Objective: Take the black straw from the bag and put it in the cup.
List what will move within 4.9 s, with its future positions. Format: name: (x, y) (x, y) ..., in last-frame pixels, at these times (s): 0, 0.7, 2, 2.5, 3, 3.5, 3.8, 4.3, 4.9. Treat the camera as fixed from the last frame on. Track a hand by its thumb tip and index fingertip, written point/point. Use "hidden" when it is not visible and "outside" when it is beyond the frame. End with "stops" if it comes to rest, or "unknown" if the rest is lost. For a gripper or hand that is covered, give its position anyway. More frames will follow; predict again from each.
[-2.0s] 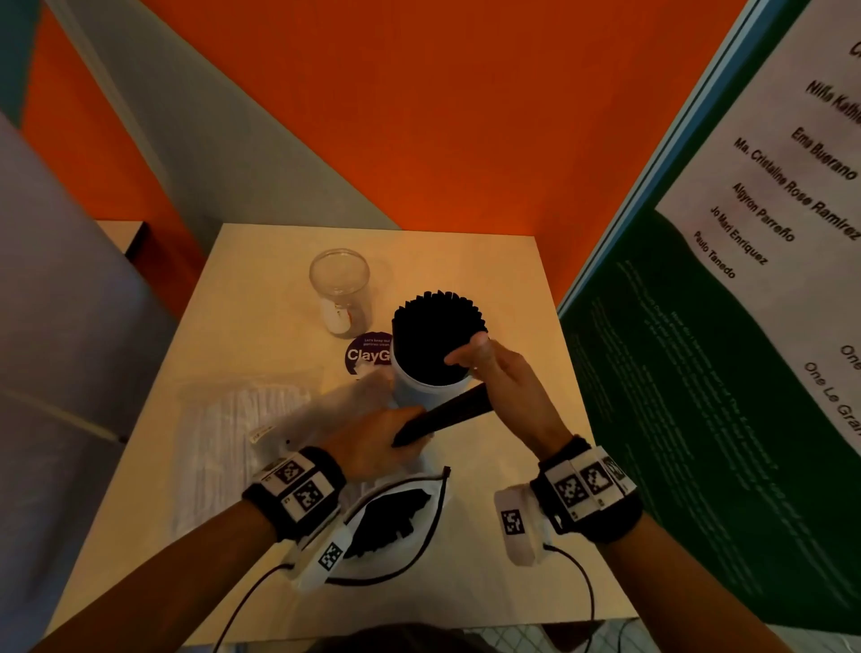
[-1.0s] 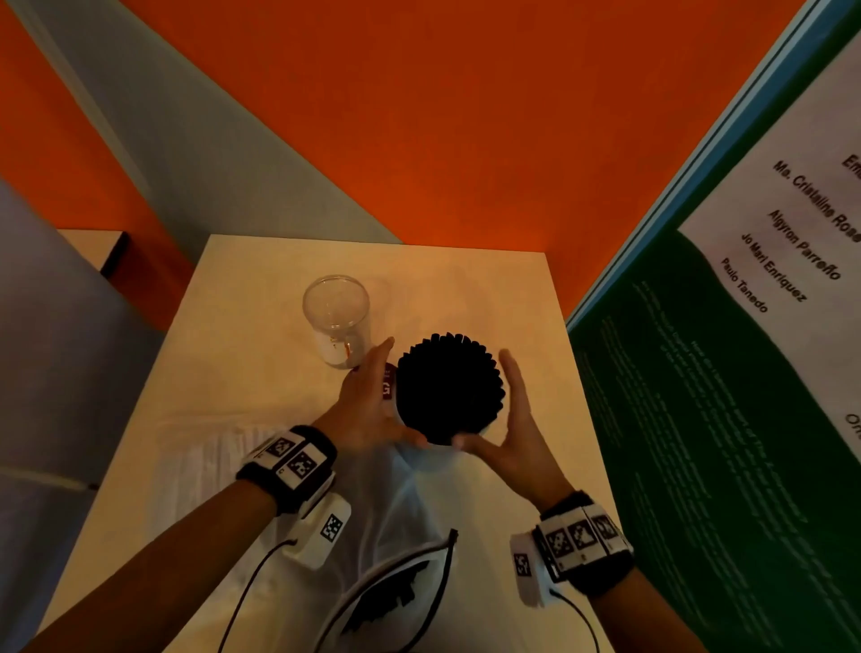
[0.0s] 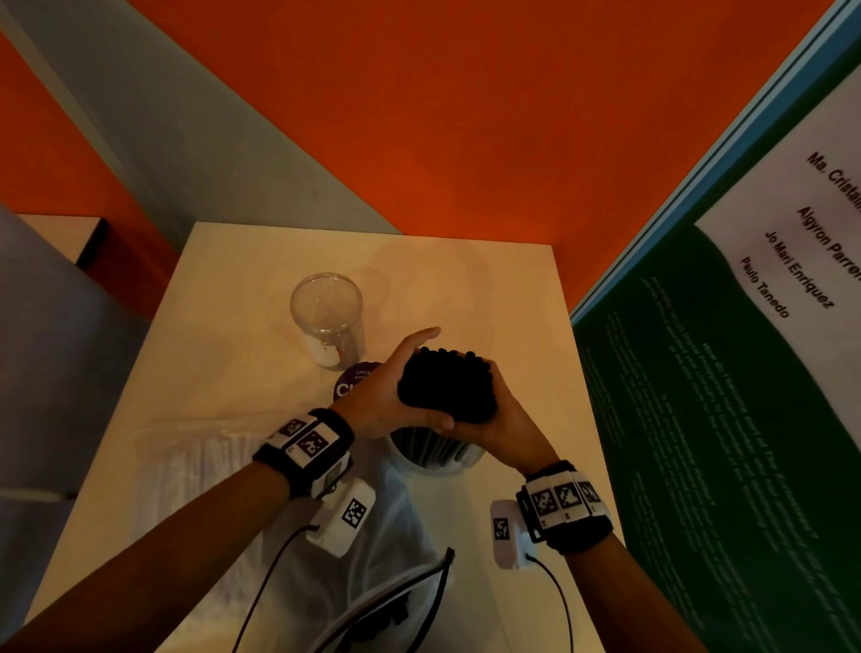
translucent zip bag with black rim: (383, 532) (383, 532) (311, 544) (308, 581) (373, 631) (373, 631) (373, 631) (325, 546) (293, 561)
large bundle of black straws: (447, 386) (441, 405) stops
small bunch of black straws: hidden hidden hidden (465, 621) (487, 561) (553, 423) (507, 426) hidden hidden
left hand: (451, 422)/(438, 330) (370, 589)/(364, 526) (357, 600)/(360, 584) outside/(472, 575) (459, 559)/(452, 545) (442, 507)/(418, 429) (424, 549)/(414, 503) (361, 579)/(366, 568) (357, 592)/(369, 570)
right hand: (438, 424)/(461, 355) (481, 573)/(487, 557) (360, 605)/(366, 587) (520, 651)/(517, 629) (563, 507)/(474, 501) (591, 379)/(619, 357) (504, 404)/(503, 374) (425, 544)/(403, 541) (351, 601)/(369, 563)

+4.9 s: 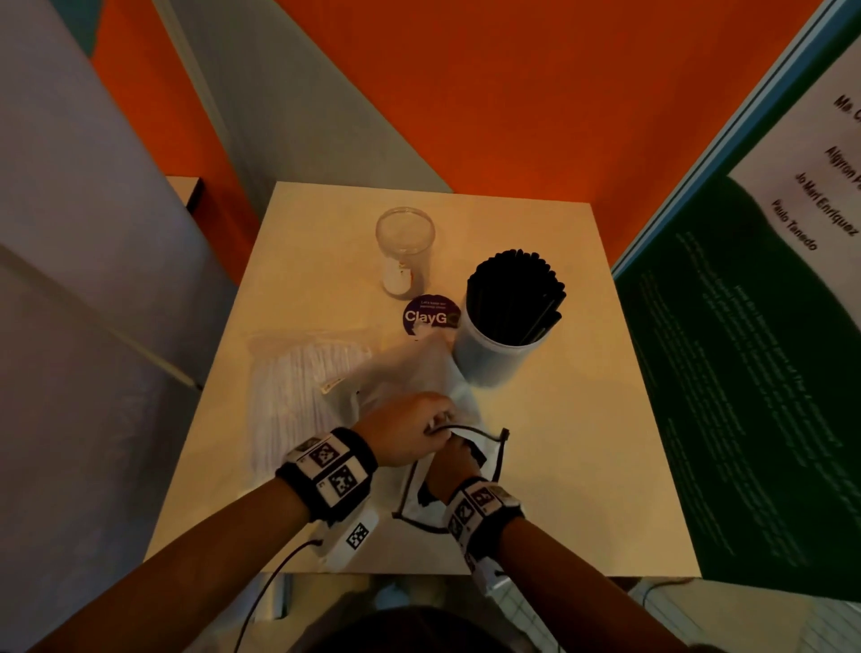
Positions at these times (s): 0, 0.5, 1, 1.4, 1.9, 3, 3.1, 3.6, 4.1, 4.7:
translucent zip bag with black rim: (410, 388) (405, 383) (428, 392) (428, 374) (428, 374) (416, 392) (420, 395) (408, 394) (404, 396) (421, 393)
small bunch of black straws: hidden hidden (547, 442) (540, 380) (539, 332) hidden hidden hidden hidden hidden
left hand: (451, 430)/(457, 420) (453, 431)/(461, 419) (552, 487)/(547, 424) (510, 402)/(508, 398) (531, 363)/(525, 352) (459, 464)/(442, 446) (446, 447)/(431, 451) (443, 448)/(451, 439) (443, 450)/(449, 440) (565, 465)/(556, 414)
right hand: (430, 471)/(441, 447) (431, 480)/(448, 450) (602, 428)/(587, 430) (624, 302)/(576, 321) (552, 298)/(563, 292) (492, 432)/(482, 446) (474, 485)/(469, 493) (421, 490)/(435, 471) (435, 483)/(437, 491) (608, 406)/(593, 398)

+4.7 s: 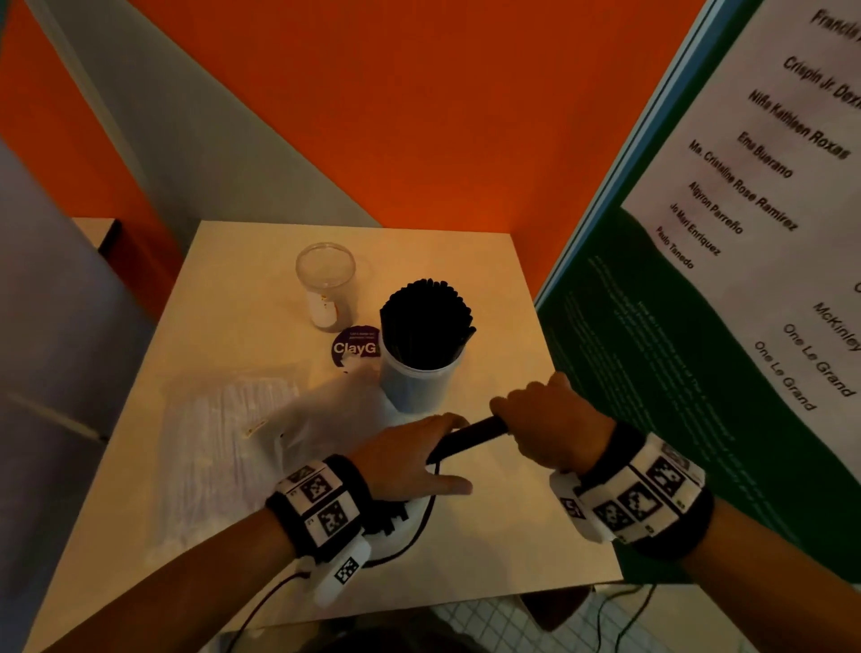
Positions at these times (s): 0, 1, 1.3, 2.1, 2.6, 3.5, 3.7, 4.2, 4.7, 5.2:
translucent zip bag with black rim: (343, 424) (378, 444) (378, 444) (378, 444) (378, 444) (333, 422) (327, 428) (313, 430) (332, 423) (396, 389)
small bunch of black straws: (467, 438) (484, 284) (457, 314) hidden hidden hidden hidden hidden hidden hidden
small bunch of black straws: hidden hidden hidden hidden hidden hidden hidden hidden (460, 459) (451, 411)
left hand: (472, 481)/(466, 432) (414, 368)/(392, 316) (416, 376)/(377, 313) (418, 337)/(404, 273) (415, 338)/(395, 271) (369, 469)/(370, 464) (364, 473)/(369, 461) (363, 474)/(371, 458) (465, 497)/(465, 432) (422, 424)/(416, 422)
right hand: (507, 420)/(496, 413) (496, 265)/(521, 215) (447, 318)/(442, 288) (429, 335)/(445, 283) (429, 338)/(445, 288) (365, 492)/(374, 497) (370, 501)/(380, 498) (367, 500)/(371, 513) (491, 449)/(477, 439) (498, 337)/(441, 372)

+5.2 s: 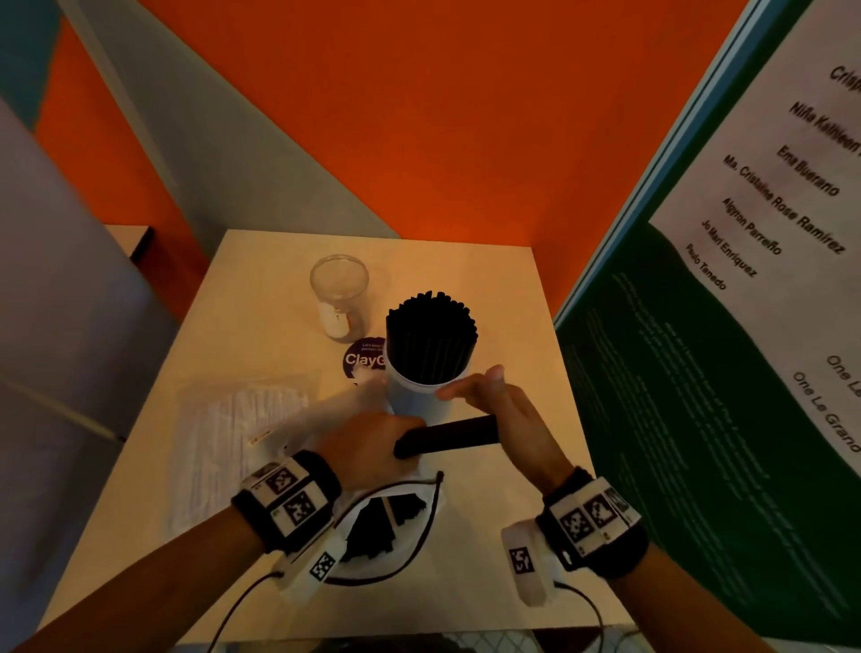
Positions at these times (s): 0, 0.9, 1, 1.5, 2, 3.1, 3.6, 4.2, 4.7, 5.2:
translucent zip bag with black rim: (343, 428) (343, 428) (343, 428) (334, 428) (305, 434) (325, 442) (373, 462) stops
small bunch of black straws: (449, 435) (491, 320) (483, 330) hidden hidden hidden hidden hidden hidden hidden
small bunch of black straws: hidden hidden hidden hidden hidden (431, 524) (446, 415) (438, 371) (482, 298) hidden
left hand: (422, 446)/(416, 443) (398, 404)/(402, 370) (399, 412)/(403, 381) (368, 489)/(369, 472) (364, 481)/(356, 482) (416, 502)/(417, 452) (412, 436)/(408, 434) (437, 400)/(433, 402) (406, 383)/(389, 335) (418, 388)/(384, 314)
right hand: (498, 363)/(440, 395) (491, 296)/(507, 254) (475, 313)/(483, 283) (435, 406)/(420, 405) (356, 516)/(363, 519) (483, 499)/(484, 500) (483, 329)/(462, 353) (436, 360)/(450, 328) (476, 281)/(494, 234) (440, 364)/(483, 304)

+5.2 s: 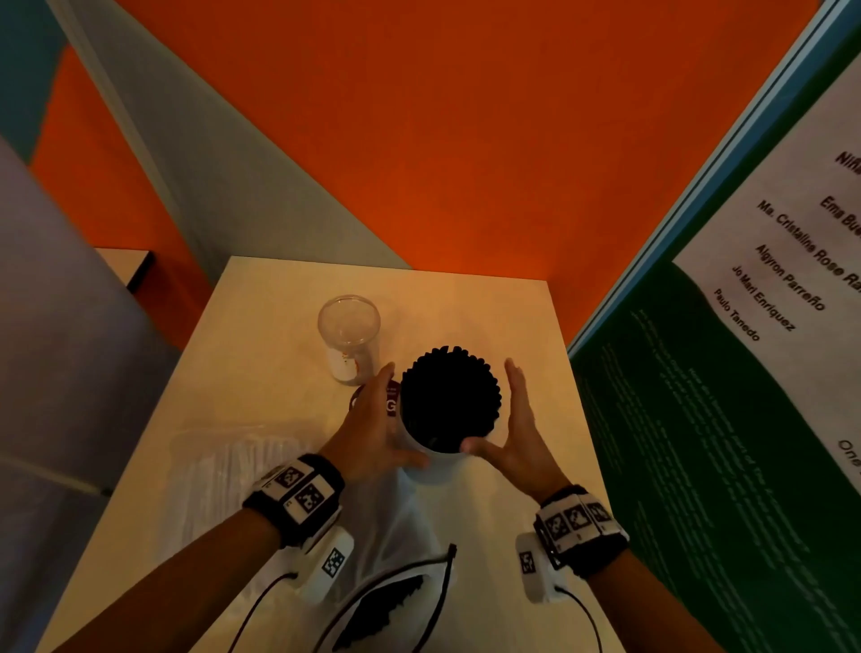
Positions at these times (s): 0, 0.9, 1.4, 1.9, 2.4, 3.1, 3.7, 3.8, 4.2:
translucent zip bag with black rim: (383, 522) (383, 522) (383, 522) (339, 508) (328, 517) (326, 522) (344, 516) stops
small bunch of black straws: hidden hidden hidden hidden hidden (390, 593) (470, 551) (484, 534) (475, 487)
left hand: (435, 460)/(397, 369) (448, 424)/(432, 343) (396, 503)/(393, 434) (369, 574)/(377, 555) (348, 582)/(364, 554) (388, 592)/(400, 537) (453, 556)/(442, 558) (446, 538)/(433, 551) (466, 507)/(474, 502)
right hand: (460, 435)/(506, 363) (451, 423)/(463, 364) (498, 497)/(492, 491) (366, 581)/(374, 604) (356, 592)/(369, 587) (400, 611)/(401, 606) (492, 565)/(493, 537) (522, 494)/(495, 480) (483, 481)/(493, 465)

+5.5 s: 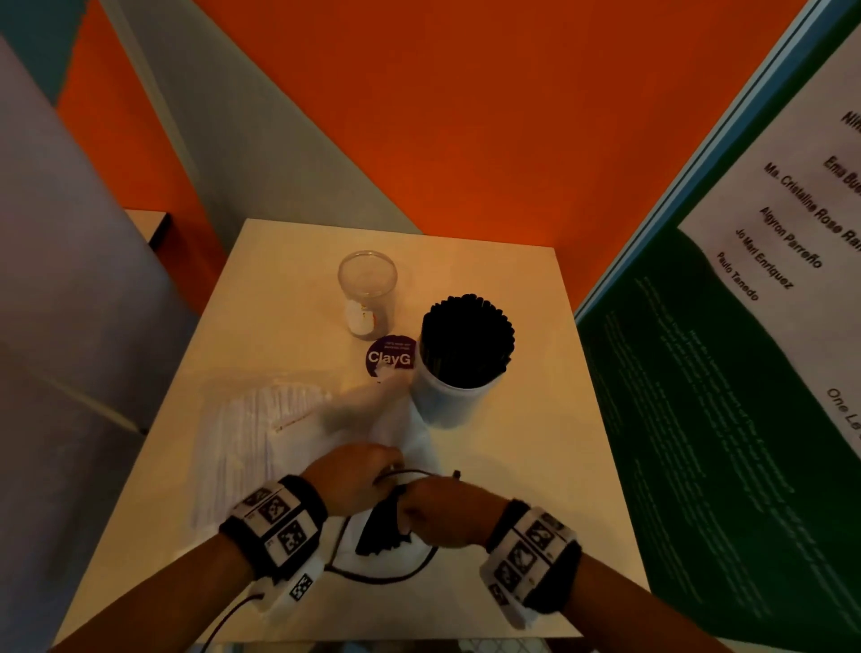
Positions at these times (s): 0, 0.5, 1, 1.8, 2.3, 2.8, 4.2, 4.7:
translucent zip bag with black rim: (361, 434) (339, 430) (333, 432) (366, 450) (370, 439) (370, 439) (347, 441) (333, 442)
small bunch of black straws: hidden hidden hidden (502, 481) (506, 443) (496, 395) hidden hidden
left hand: (402, 480)/(398, 483) (384, 471)/(391, 463) (379, 473)/(389, 465) (511, 529)/(513, 460) (472, 459)/(462, 463) (486, 421)/(482, 407) (405, 472)/(410, 469) (383, 483)/(388, 474)
right hand: (411, 511)/(409, 525) (372, 498)/(366, 503) (367, 503)/(370, 492) (527, 482)/(505, 469) (588, 364)/(503, 401) (510, 390)/(521, 365) (386, 508)/(390, 526) (380, 503)/(389, 492)

